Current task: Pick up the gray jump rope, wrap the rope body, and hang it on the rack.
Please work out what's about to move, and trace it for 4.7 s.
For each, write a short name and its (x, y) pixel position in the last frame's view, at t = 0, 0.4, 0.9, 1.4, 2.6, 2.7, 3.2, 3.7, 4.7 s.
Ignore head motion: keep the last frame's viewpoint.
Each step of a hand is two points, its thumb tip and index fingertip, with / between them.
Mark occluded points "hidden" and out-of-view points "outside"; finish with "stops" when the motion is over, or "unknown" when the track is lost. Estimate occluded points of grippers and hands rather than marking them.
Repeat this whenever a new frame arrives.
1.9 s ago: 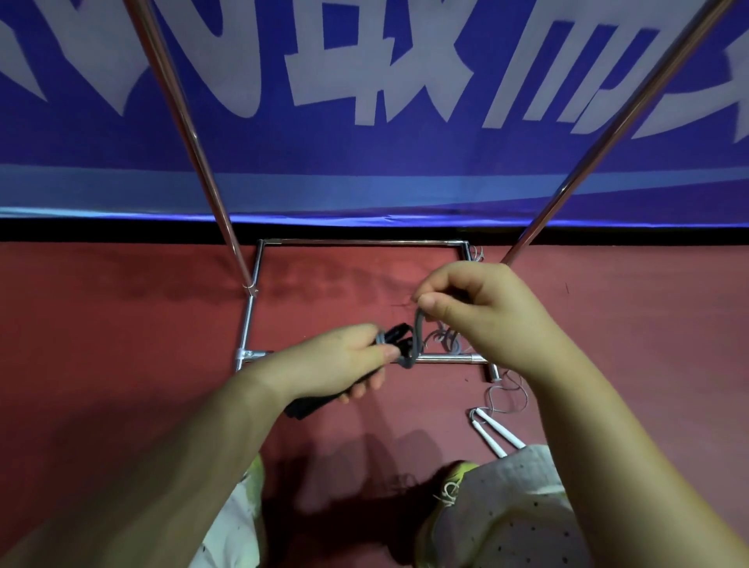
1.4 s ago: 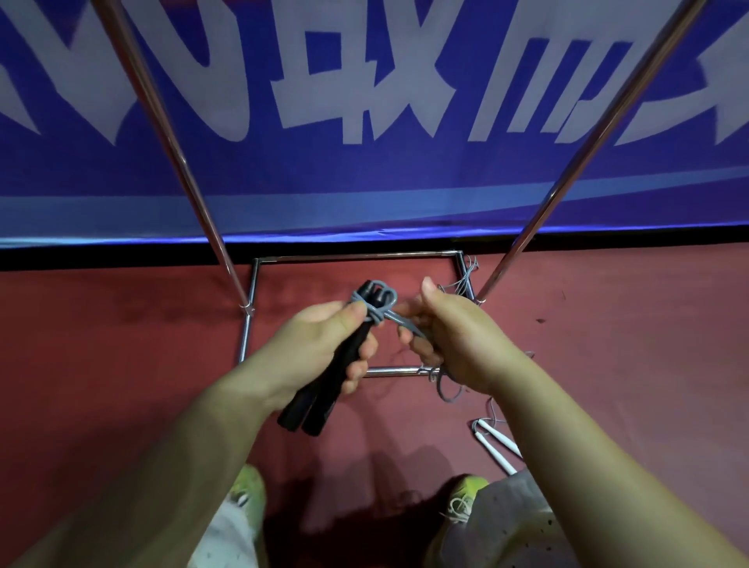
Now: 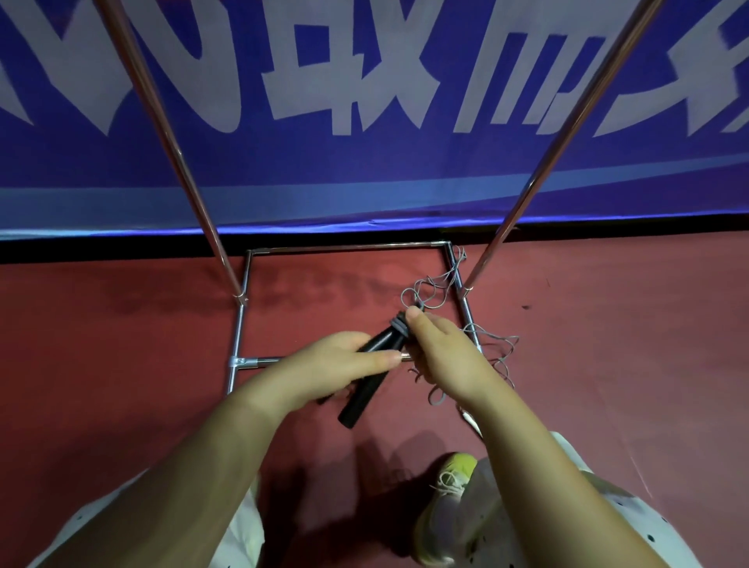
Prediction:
gray jump rope with black handles: (385, 348) (408, 337) (390, 338) (391, 345) (388, 342) (388, 342) (402, 344) (390, 339) (410, 335)
left hand: (409, 358)/(380, 366) (406, 319)/(419, 375) (379, 331)/(365, 369) (394, 355)/(369, 359) (385, 356)/(362, 360) (386, 363)/(365, 358) (386, 326)/(412, 394) (376, 337)/(367, 372) (381, 325)/(427, 392)
right hand: (402, 304)/(405, 343) (427, 301)/(409, 332) (413, 320)/(389, 369) (403, 320)/(412, 359) (413, 313)/(404, 362) (408, 316)/(404, 360) (420, 317)/(420, 347) (411, 319)/(400, 361) (421, 319)/(403, 346)

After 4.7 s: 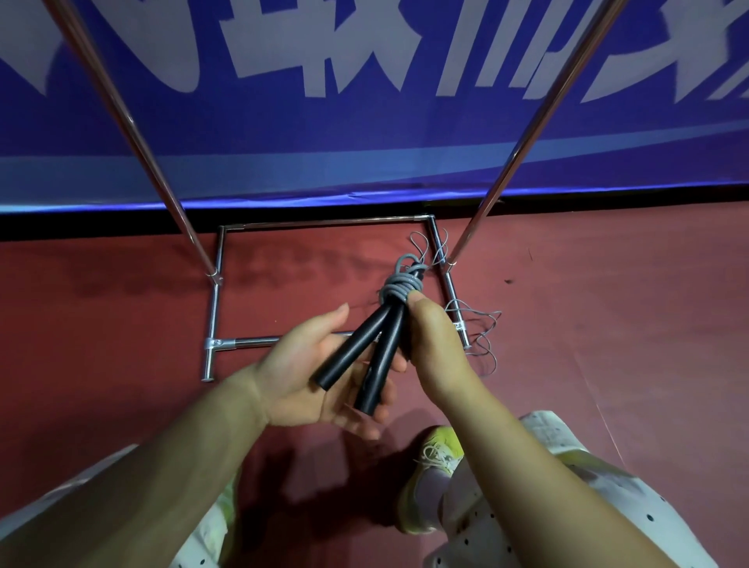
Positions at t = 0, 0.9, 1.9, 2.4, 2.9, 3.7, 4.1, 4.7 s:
gray jump rope with black handles: (387, 314) (371, 317) (385, 310) (377, 310) (369, 308) (379, 324) (382, 311) (371, 313)
left hand: (356, 304)/(406, 375) (355, 328)/(355, 345) (351, 295)/(386, 369) (354, 319)/(355, 360) (354, 323)/(343, 329) (356, 307)/(394, 394) (356, 320)/(384, 367) (355, 332)/(346, 344)
right hand: (400, 296)/(381, 325) (388, 299)/(378, 349) (395, 289)/(393, 327) (383, 299)/(400, 353) (393, 290)/(384, 348) (388, 317)/(388, 334) (388, 292)/(384, 326) (388, 299)/(368, 355)

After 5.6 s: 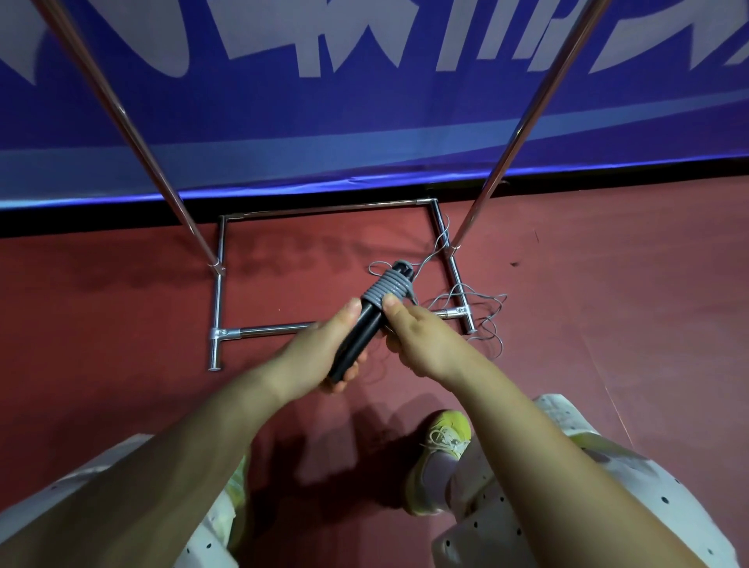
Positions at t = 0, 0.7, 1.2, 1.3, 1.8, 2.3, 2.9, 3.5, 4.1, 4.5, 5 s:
gray jump rope with black handles: (378, 303) (375, 308) (385, 300) (383, 300) (374, 297) (377, 306) (382, 292) (383, 289) (390, 289) (385, 297) (380, 288)
left hand: (360, 295)/(368, 357) (360, 326)/(343, 316) (346, 286)/(392, 366) (352, 290)/(387, 369) (367, 306)/(351, 345) (368, 334)/(342, 324) (351, 291)/(370, 346) (359, 294)/(348, 323) (350, 285)/(394, 357) (372, 294)/(378, 356) (351, 289)/(344, 333)
right hand: (383, 292)/(384, 336) (385, 285)/(368, 338) (390, 284)/(376, 325) (390, 283)/(386, 325) (392, 282)/(390, 348) (375, 294)/(383, 336) (393, 289)/(389, 320) (396, 282)/(385, 338) (402, 269)/(394, 318) (397, 283)/(391, 334) (398, 278)/(380, 339)

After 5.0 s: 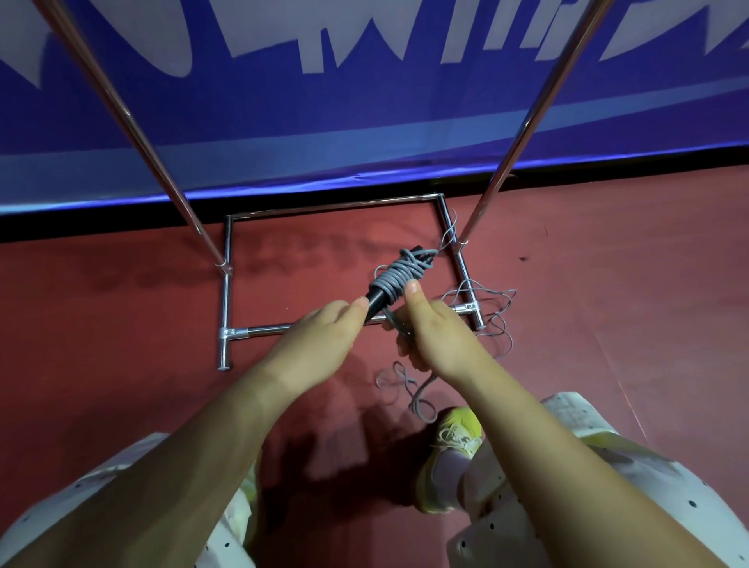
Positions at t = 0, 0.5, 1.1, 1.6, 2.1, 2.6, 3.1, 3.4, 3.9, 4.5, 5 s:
gray jump rope with black handles: (389, 286) (392, 294) (392, 287) (388, 289) (399, 296) (401, 283) (387, 278) (391, 292) (401, 288) (389, 289) (384, 307)
left hand: (359, 288)/(352, 332) (389, 331)/(367, 324) (354, 285)/(376, 345) (360, 286)/(364, 335) (389, 317)/(375, 338) (367, 285)/(394, 349) (357, 283)/(369, 336) (367, 304)/(355, 318) (365, 291)/(410, 359) (369, 293)/(360, 353) (373, 321)/(343, 327)
right hand: (407, 276)/(389, 338) (386, 292)/(399, 324) (397, 289)/(393, 320) (391, 291)/(387, 340) (396, 301)/(405, 322) (407, 290)/(394, 303) (396, 286)/(398, 334) (399, 287)/(381, 339) (401, 279)/(399, 324) (398, 287)/(391, 343) (391, 287)/(381, 345)

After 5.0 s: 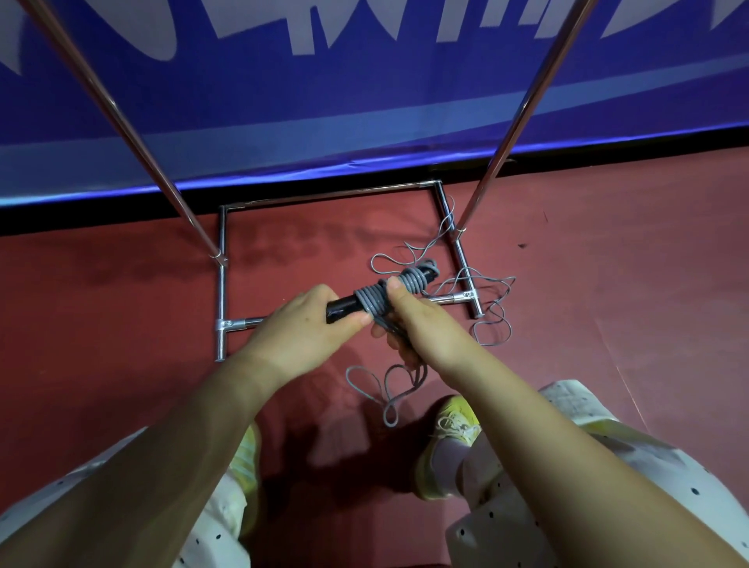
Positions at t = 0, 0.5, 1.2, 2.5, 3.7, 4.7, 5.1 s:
left hand: (367, 310)/(337, 317) (351, 274)/(389, 343) (355, 291)/(347, 332) (353, 281)/(369, 345) (381, 303)/(374, 338) (363, 299)/(346, 346) (378, 336)/(344, 333)
right hand: (385, 275)/(376, 335) (399, 285)/(404, 312) (383, 284)/(382, 349) (377, 291)/(384, 323) (378, 289)/(395, 320) (382, 285)/(389, 345) (378, 295)/(387, 328)

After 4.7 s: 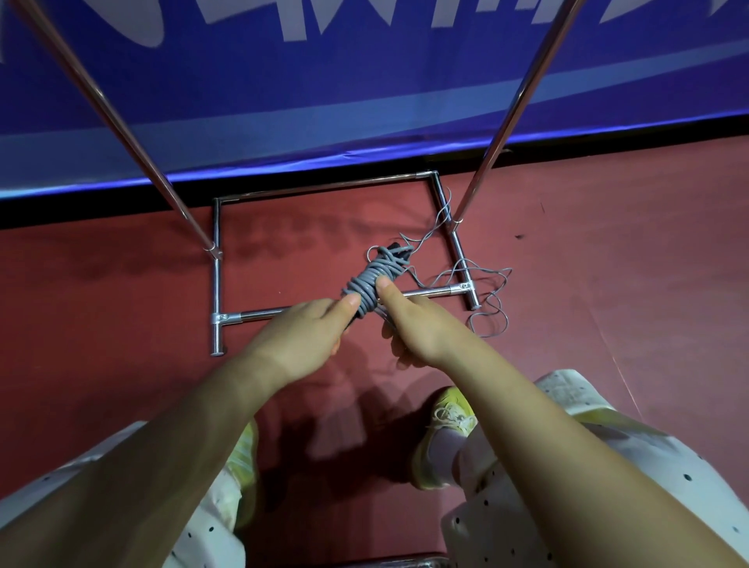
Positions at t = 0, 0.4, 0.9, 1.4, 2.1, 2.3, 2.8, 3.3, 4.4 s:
gray jump rope with black handles: (369, 285) (372, 298) (369, 298) (368, 295) (368, 309) (358, 320) (360, 309) (341, 282) (357, 288)
left hand: (357, 290)/(339, 338) (372, 327)/(337, 325) (352, 272)/(376, 351) (362, 283)/(346, 340) (370, 324)/(353, 338) (353, 291)/(379, 380) (356, 281)/(355, 345) (334, 251)/(349, 324) (366, 296)/(354, 295)
right hand: (375, 276)/(384, 336) (372, 286)/(381, 319) (369, 279)/(389, 309) (376, 279)/(381, 338) (363, 294)/(384, 318) (357, 308)/(371, 324) (362, 281)/(383, 317) (365, 295)/(368, 294) (372, 281)/(377, 319)

